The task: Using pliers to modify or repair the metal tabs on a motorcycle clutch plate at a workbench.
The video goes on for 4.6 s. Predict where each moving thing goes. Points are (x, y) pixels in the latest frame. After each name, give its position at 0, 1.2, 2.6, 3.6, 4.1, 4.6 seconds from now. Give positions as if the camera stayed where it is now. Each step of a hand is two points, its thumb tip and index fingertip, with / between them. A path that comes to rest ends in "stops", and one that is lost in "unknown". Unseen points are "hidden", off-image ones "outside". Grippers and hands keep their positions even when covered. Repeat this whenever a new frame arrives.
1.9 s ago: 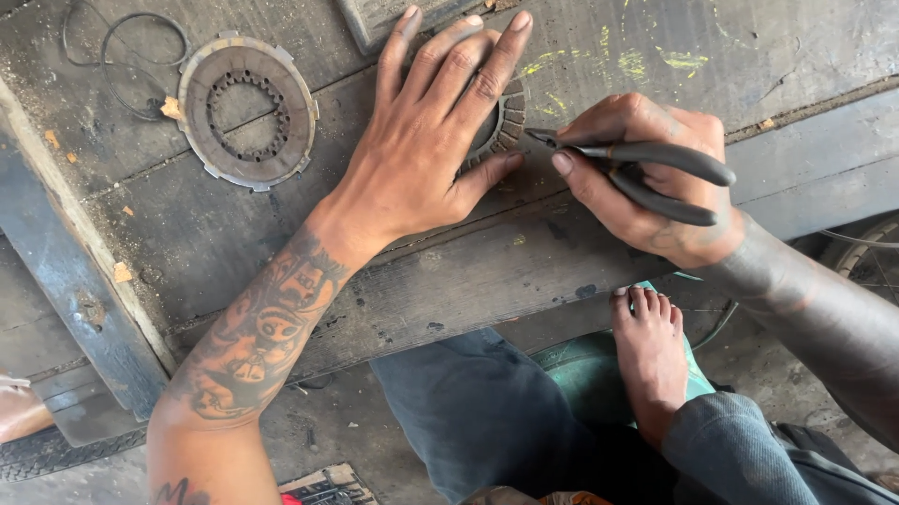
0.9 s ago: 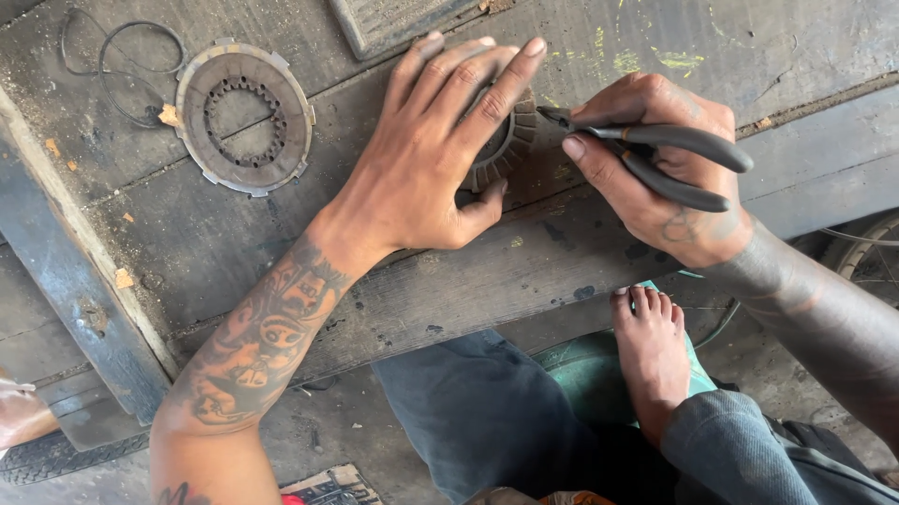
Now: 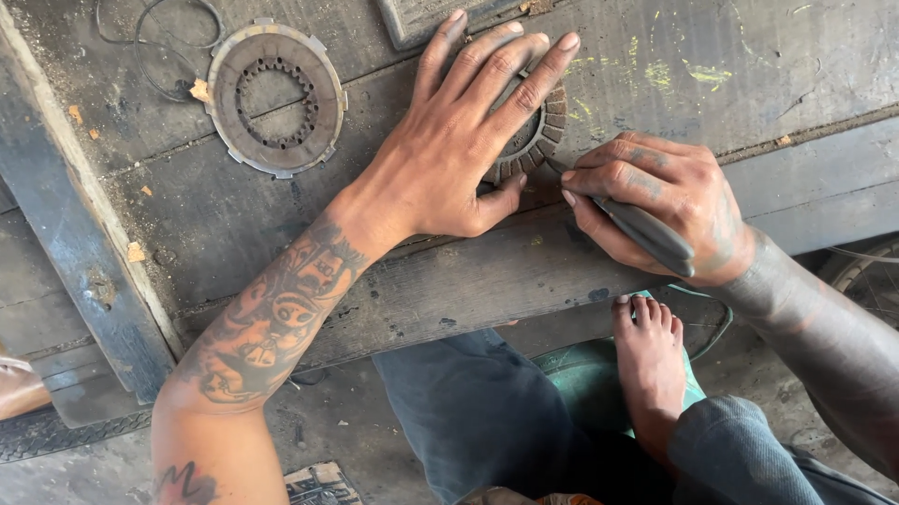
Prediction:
black-handled cutting pliers: (625, 217) (597, 226) (606, 228) (613, 225) (594, 222) (643, 199)
left hand: (529, 176)/(568, 46) (538, 175)/(569, 48) (529, 177)/(569, 46) (530, 175)/(570, 49) (524, 174)/(568, 47) (534, 116)/(540, 17)
right hand: (568, 194)/(569, 188) (552, 194)/(556, 187) (560, 196)/(561, 196) (560, 195)/(572, 196) (551, 187)/(556, 184) (576, 178)/(594, 168)

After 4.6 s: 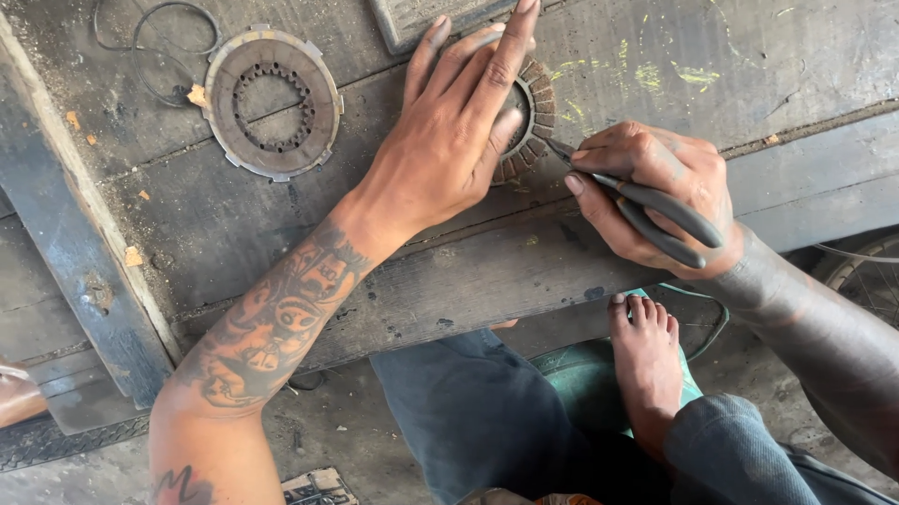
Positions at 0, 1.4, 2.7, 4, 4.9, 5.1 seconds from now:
black-handled cutting pliers: (632, 198) (688, 131) (634, 193) (676, 160) (625, 202) (603, 229)
left hand: (525, 118)/(528, 21) (531, 182)/(552, 38) (520, 180)/(558, 51) (530, 204)/(556, 47) (521, 193)/(558, 46) (522, 190)/(559, 45)
right hand: (567, 178)/(584, 168) (614, 122)/(630, 113) (560, 182)/(570, 169) (599, 148)/(618, 133) (567, 186)/(570, 181) (557, 191)/(561, 190)

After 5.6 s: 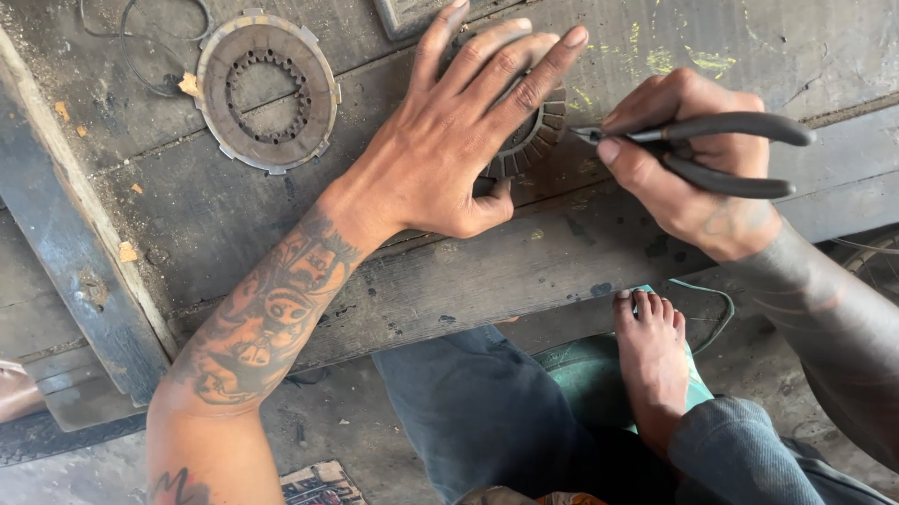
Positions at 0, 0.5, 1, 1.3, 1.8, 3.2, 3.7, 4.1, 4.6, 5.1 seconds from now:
black-handled cutting pliers: (681, 146) (637, 185) (680, 150) (650, 171) (624, 196) (610, 177) (651, 150) (659, 136) (656, 132) (692, 114)
clutch friction ring with segmented pads: (506, 115) (504, 117) (500, 119) (500, 121) (496, 120) (495, 119) (487, 116) (482, 118) (482, 127) (488, 126)
left hand: (513, 198)/(572, 39) (535, 174)/(567, 32) (509, 193)/(574, 43) (537, 175)/(565, 32) (528, 173)/(570, 37) (524, 168)/(569, 34) (545, 139)/(553, 10) (513, 109)/(552, 12) (527, 183)/(569, 41) (538, 191)/(574, 46)
right hand: (599, 143)/(614, 133) (572, 174)/(576, 169) (595, 142)/(611, 134) (576, 165)/(588, 159) (563, 173)/(569, 169) (566, 167)/(545, 154) (577, 157)/(573, 144) (581, 146)/(582, 126) (593, 146)/(597, 110) (632, 112)/(630, 90)

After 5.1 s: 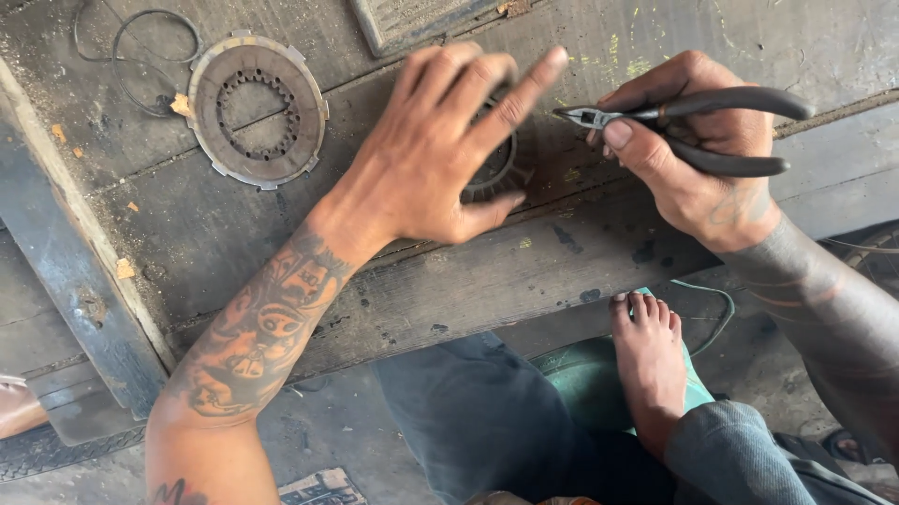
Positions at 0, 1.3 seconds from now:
clutch friction ring with segmented pads: (475, 140) (472, 161)
left hand: (527, 201)/(554, 63) (521, 217)/(444, 92)
right hand: (612, 125)/(612, 103) (644, 151)/(652, 104)

